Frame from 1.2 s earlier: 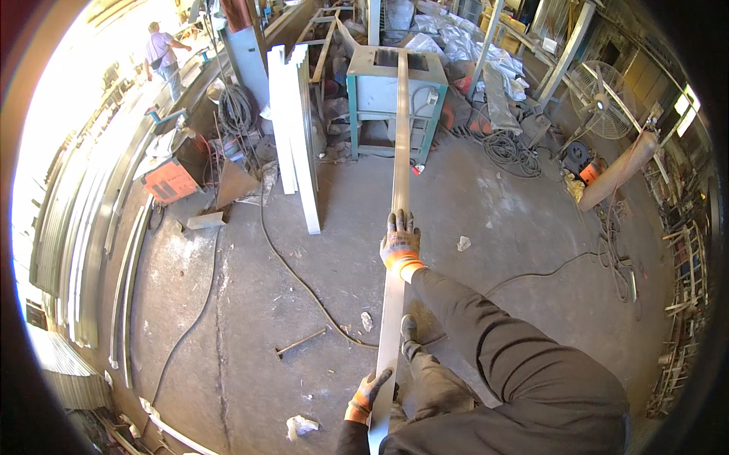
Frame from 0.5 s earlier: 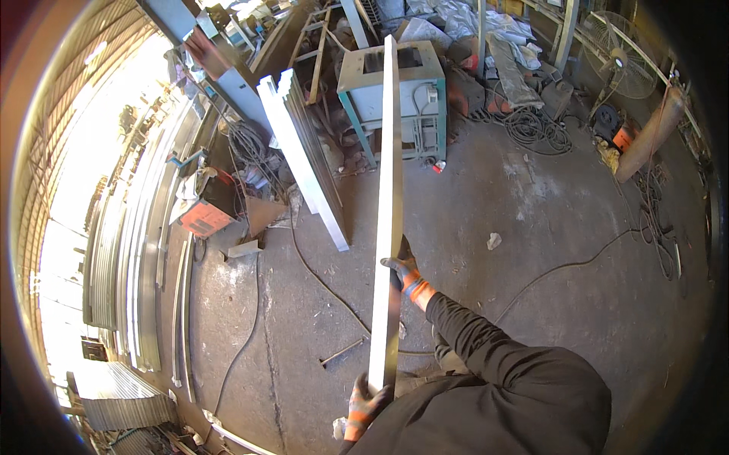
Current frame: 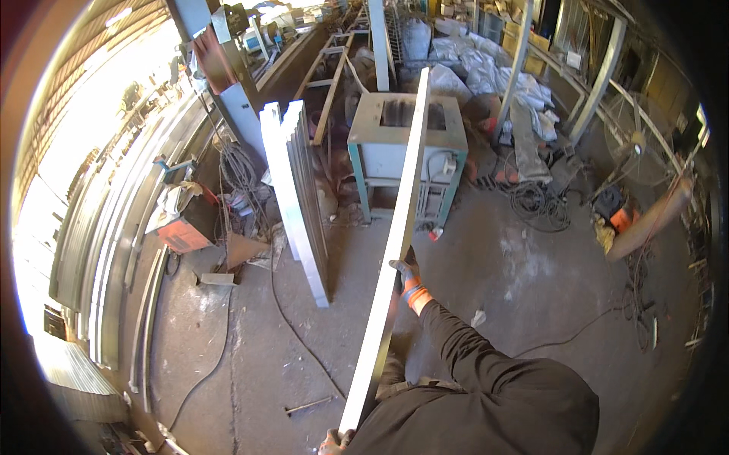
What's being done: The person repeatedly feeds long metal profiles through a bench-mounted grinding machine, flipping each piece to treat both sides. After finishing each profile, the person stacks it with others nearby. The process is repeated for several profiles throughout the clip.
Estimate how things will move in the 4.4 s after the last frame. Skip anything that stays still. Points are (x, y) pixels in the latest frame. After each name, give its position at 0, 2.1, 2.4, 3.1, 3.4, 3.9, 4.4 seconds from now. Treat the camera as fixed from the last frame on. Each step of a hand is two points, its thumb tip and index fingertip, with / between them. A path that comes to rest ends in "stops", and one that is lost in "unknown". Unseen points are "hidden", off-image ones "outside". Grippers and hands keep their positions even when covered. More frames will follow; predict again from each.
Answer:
long narrow silver metal tube: (391, 279) (393, 284) (391, 360) outside (349, 443) (369, 343) (371, 246)
left hand: (345, 432)/(335, 432) (369, 394)/(370, 394) outside outside outside outside (338, 371)/(325, 362)
right hand: (392, 258)/(397, 244) (391, 227)/(401, 206) (389, 296)/(400, 271) (352, 422)/(362, 405) (344, 422)/(371, 404) (363, 323)/(390, 295) (373, 207)/(381, 185)

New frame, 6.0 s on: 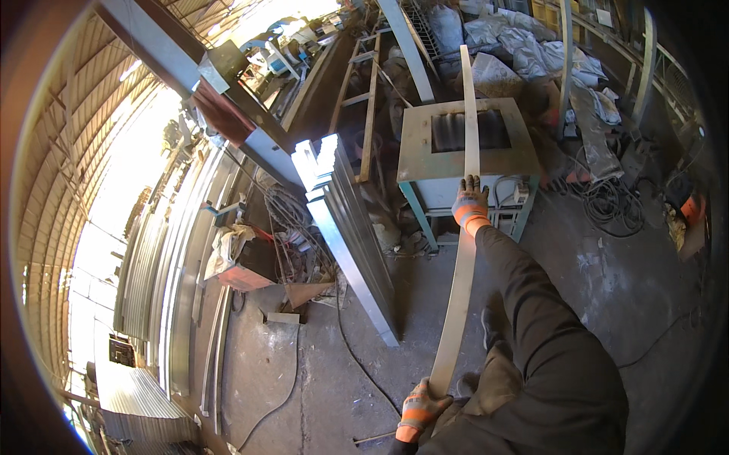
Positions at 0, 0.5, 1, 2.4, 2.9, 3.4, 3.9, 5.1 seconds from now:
long narrow silver metal tube: (462, 273) (466, 365) (461, 454) outside (431, 389) (450, 299) (472, 190) (477, 336)
left hand: (451, 396)/(434, 381) outside outside outside outside (419, 410)/(417, 405) (463, 267)/(460, 274) (446, 448)/(445, 441)
right hand: (461, 198)/(465, 178) (465, 293)/(472, 265) (466, 393)/(478, 368) (422, 447)/(464, 423) (432, 368)/(438, 344) (452, 240)/(466, 214) (463, 130)/(465, 114) (474, 273)/(482, 247)

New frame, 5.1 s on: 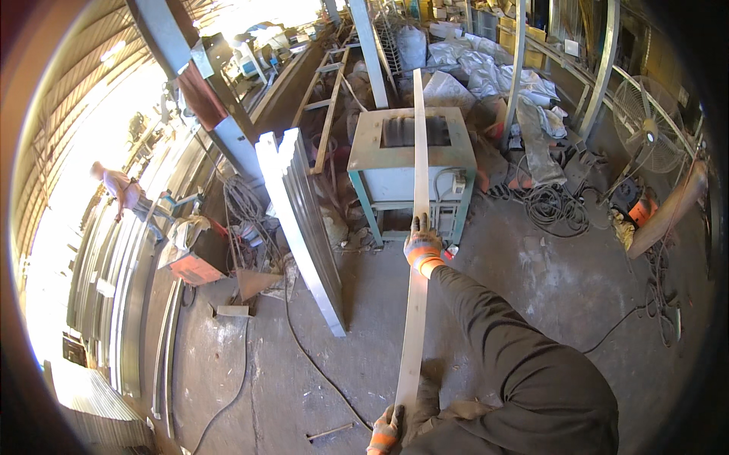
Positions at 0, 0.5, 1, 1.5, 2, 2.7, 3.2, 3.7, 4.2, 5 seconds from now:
long narrow silver metal tube: (417, 290) (429, 379) outside outside outside hidden hidden outside outside outside
left hand: (400, 408)/(398, 405) outside outside outside unknown
right hand: (411, 236)/(418, 215) (428, 339)/(438, 311) (412, 431)/(423, 411) outside/(441, 454) outside unknown

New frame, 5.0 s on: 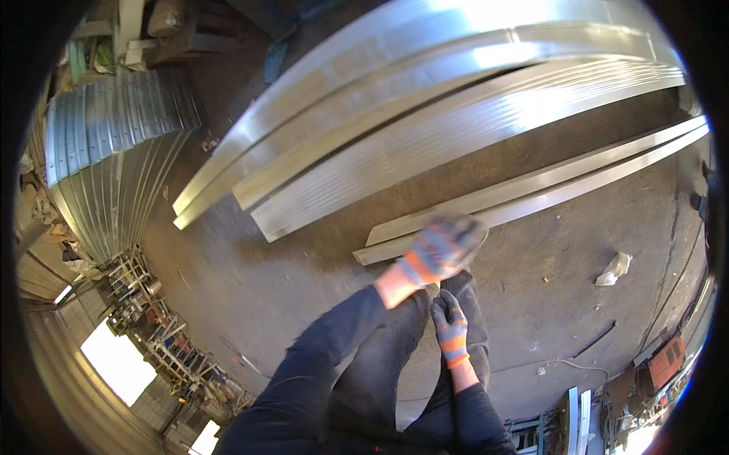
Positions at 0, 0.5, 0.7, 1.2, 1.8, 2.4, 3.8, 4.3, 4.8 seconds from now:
left hand: (466, 247)/(472, 220) (345, 214)/(327, 174) (385, 335)/(371, 299) (325, 378)/(317, 354) (251, 359)/(251, 342) (286, 373)/(287, 362) (526, 454)/(539, 440) outside outside
right hand: (433, 310)/(441, 293) (466, 321)/(477, 303) (464, 347)/(477, 329) (514, 384)/(529, 361) (404, 436)/(417, 428) (405, 452)/(424, 436) outside outside outside

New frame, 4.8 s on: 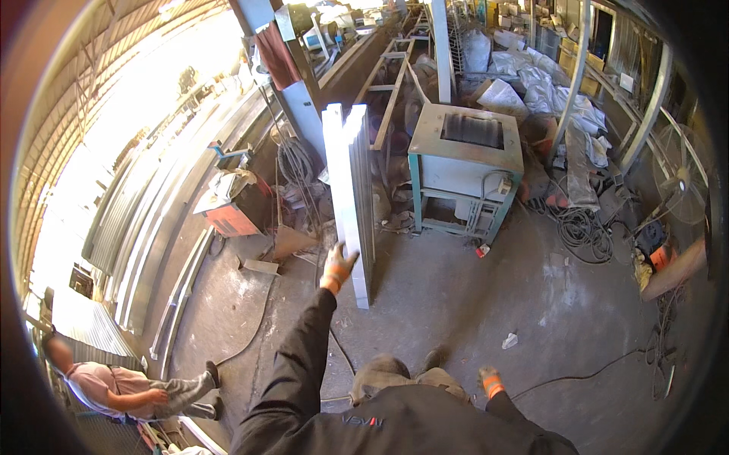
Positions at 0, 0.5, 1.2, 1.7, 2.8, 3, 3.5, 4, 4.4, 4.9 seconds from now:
pair of wide flat silver metal profiles: (352, 222) (353, 209) (344, 229) (463, 154) (467, 192) (479, 176) (477, 194) (453, 244) (454, 224) (479, 177)
left hand: (357, 253)/(342, 240) (353, 164)/(325, 161) (390, 137)/(367, 118) (434, 145)/(415, 126) (436, 219)/(441, 235) (466, 176)/(478, 187) (460, 202)/(472, 207) (419, 295)/(435, 312) (432, 273)/(429, 280) (478, 178)/(470, 187)
right hand: (478, 371)/(479, 369) (496, 308)/(501, 306) (393, 209)/(398, 185) (450, 143)/(452, 141) (475, 117)/(489, 106) (476, 100)/(482, 94) (475, 114)/(480, 105) (461, 167)/(470, 153) (465, 153)/(475, 139) (470, 109)/(476, 103)

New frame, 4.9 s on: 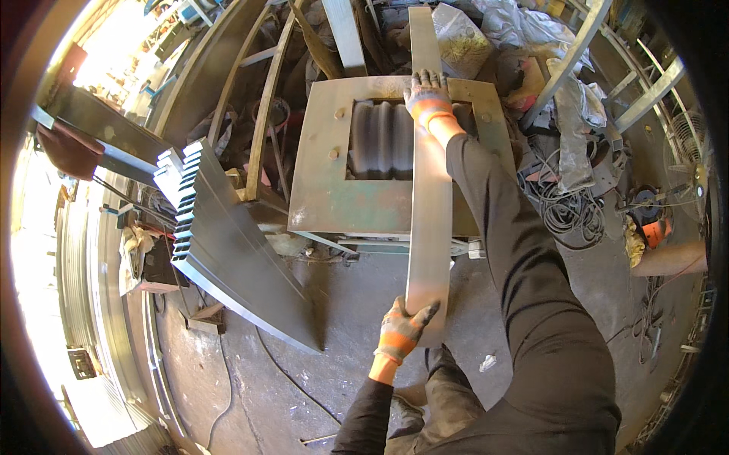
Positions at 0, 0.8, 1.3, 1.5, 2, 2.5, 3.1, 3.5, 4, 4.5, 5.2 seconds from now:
pair of wide flat silver metal profiles: (432, 188) (389, 367) (423, 177) (419, 191) (385, 367) (392, 305) (418, 191) (400, 343) (387, 423) (386, 431) (368, 425)
left hand: (433, 307)/(418, 305) outside (414, 322)/(391, 319) (418, 339)/(394, 336) outside (375, 444)/(364, 436) (421, 344)/(397, 337) outside outside outside outside
right hand: (405, 91)/(416, 74) (370, 353)/(387, 323) (417, 92)/(427, 71) (412, 109)/(419, 80) (373, 331)/(390, 300) (402, 250)/(402, 220) (398, 131)/(408, 106) (378, 328)/(396, 296) (368, 422)/(413, 387) (405, 422)/(397, 416) (369, 424)/(390, 397)

